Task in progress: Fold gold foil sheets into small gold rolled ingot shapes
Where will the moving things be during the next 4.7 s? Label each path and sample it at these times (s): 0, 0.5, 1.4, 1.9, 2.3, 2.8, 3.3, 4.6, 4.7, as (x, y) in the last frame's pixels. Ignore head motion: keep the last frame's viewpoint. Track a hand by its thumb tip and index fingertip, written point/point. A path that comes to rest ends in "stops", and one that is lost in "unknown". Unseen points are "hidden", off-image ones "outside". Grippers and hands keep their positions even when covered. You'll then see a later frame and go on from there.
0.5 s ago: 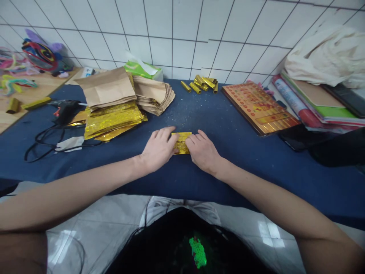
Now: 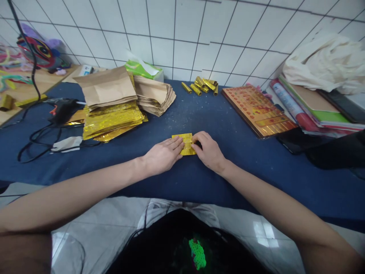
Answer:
small folded gold foil sheet: (184, 144) (184, 144) (184, 147) (185, 145) (173, 145) (184, 148) stops
left hand: (182, 156)/(184, 145) (182, 162)/(186, 147) (185, 185)/(186, 156) (183, 191)/(191, 155) (182, 193)/(191, 158) (185, 201)/(192, 158) (194, 193)/(195, 156) (178, 188)/(185, 157) (181, 190)/(186, 159)
right hand: (195, 143)/(192, 145) (193, 145)/(187, 140) (195, 147)/(185, 138) (195, 129)/(190, 119) (163, 153)/(162, 133) (171, 137)/(173, 119) unknown

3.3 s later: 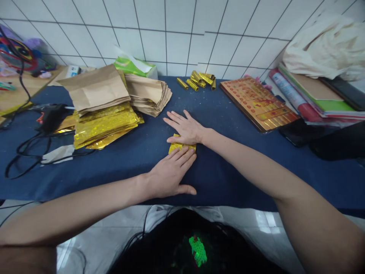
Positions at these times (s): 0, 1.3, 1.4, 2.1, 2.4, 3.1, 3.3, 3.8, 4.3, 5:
left hand: (198, 196)/(196, 156) (181, 192)/(186, 158) (184, 194)/(187, 160) (190, 197)/(189, 159) (190, 196)/(190, 159) (195, 182)/(194, 154) (184, 163)/(189, 154) (179, 157)/(182, 154) (180, 156)/(187, 152) (180, 152)/(184, 148)

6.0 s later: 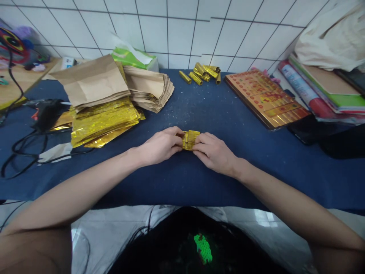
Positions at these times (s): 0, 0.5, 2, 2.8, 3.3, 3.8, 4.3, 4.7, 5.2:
left hand: (181, 147)/(183, 150) (179, 147)/(181, 149) (183, 150)/(179, 149) (182, 144)/(181, 145) (181, 144)/(183, 146) (181, 151)/(181, 152) (180, 151)/(186, 151) (185, 151)/(185, 148) (183, 139)/(184, 142)
right hand: (194, 151)/(192, 153) (195, 147)/(192, 149) (196, 147)/(196, 148) (196, 146)/(196, 147) (198, 150)/(196, 153) (198, 151)/(195, 152) (198, 150)/(193, 154) (198, 144)/(193, 147) (196, 140)/(194, 144)

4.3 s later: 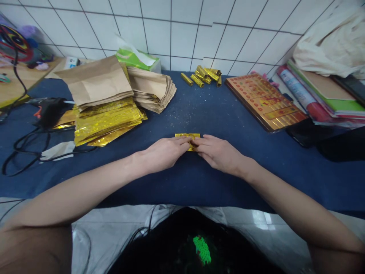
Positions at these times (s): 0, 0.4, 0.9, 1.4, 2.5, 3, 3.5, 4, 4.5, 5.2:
small folded gold foil sheet: (189, 141) (190, 139) (191, 138) (189, 137) (194, 132) (194, 137) (194, 145) (192, 151) (190, 138) (195, 124)
left hand: (182, 151)/(187, 151) (186, 151)/(186, 148) (184, 139)/(185, 142) (183, 132)/(183, 137) (182, 134)/(180, 137) (182, 134)/(181, 137) (193, 141)/(193, 141) (188, 148)/(188, 154) (193, 133)/(184, 135) (204, 119)/(194, 121)
right hand: (200, 151)/(194, 155) (200, 145)/(194, 147) (198, 141)/(195, 145) (197, 133)/(194, 137) (199, 135)/(198, 131) (198, 139)/(200, 141) (200, 141)/(204, 150) (194, 148)/(203, 155) (198, 137)/(209, 148) (199, 133)/(204, 144)

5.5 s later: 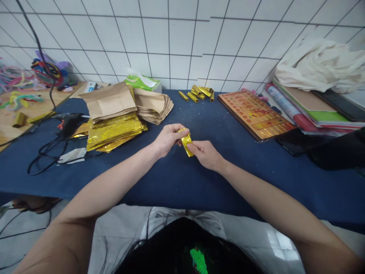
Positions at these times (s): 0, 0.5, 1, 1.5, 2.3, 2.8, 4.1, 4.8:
small folded gold foil sheet: (187, 143) (184, 139) (185, 139) (197, 142) (190, 139) (192, 143) (186, 153) (193, 138)
left hand: (193, 132)/(187, 136) (187, 127)/(183, 131) (189, 130)/(184, 132) (196, 148)/(190, 146) (191, 135)/(187, 143) (193, 140)/(189, 148) (198, 154)/(195, 155) (193, 139)/(187, 145)
right hand: (186, 145)/(195, 155) (187, 145)/(195, 156) (190, 142)/(197, 152) (199, 133)/(210, 143) (197, 133)/(202, 147) (194, 136)/(201, 150) (189, 143)/(201, 154) (200, 130)/(210, 143)

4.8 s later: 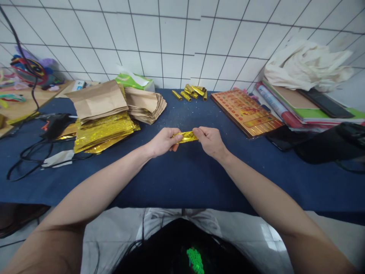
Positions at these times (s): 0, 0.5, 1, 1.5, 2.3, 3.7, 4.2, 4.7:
small folded gold foil sheet: (186, 137) (179, 136) (187, 154) (179, 138) (182, 134) (182, 137) (188, 138) (180, 151)
left hand: (187, 137)/(180, 143) (176, 123)/(172, 130) (184, 140)/(181, 147) (176, 127)/(174, 134) (174, 128)/(176, 124) (177, 125)/(173, 133) (188, 149)/(182, 149) (190, 152)/(188, 151)
right hand: (193, 128)/(203, 141) (182, 139)/(189, 150) (178, 148)/(189, 155) (180, 144)/(186, 155) (181, 141)/(185, 130) (182, 141)/(187, 152) (196, 126)/(200, 137) (185, 139)/(192, 148)

